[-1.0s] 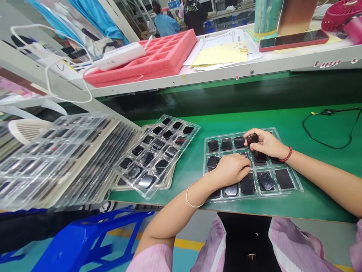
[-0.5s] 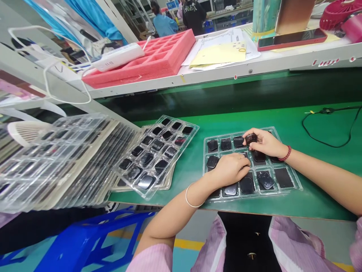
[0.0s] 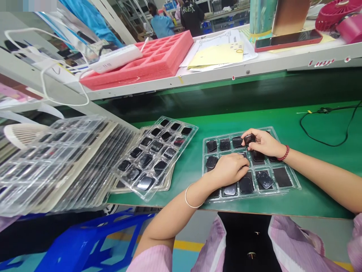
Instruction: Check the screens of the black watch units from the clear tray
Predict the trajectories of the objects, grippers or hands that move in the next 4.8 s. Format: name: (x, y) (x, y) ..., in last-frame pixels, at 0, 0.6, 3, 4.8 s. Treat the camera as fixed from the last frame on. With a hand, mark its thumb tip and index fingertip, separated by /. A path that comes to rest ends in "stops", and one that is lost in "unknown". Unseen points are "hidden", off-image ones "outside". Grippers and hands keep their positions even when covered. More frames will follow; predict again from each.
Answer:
black square watch unit: (249, 139) (250, 140) (214, 160) hidden
right hand: (249, 148)/(243, 140) (248, 145)/(242, 140) (208, 170)/(203, 139) unknown

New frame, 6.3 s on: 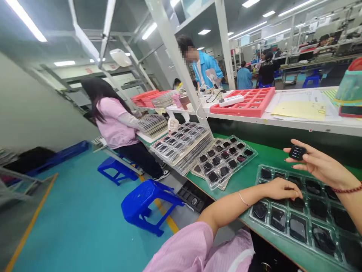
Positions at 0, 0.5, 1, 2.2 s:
black square watch unit: (297, 153) (288, 160) (281, 166) (285, 166)
right hand: (300, 154)/(292, 141) (291, 162)/(282, 154) (282, 168)/(276, 162) (284, 167)/(279, 160)

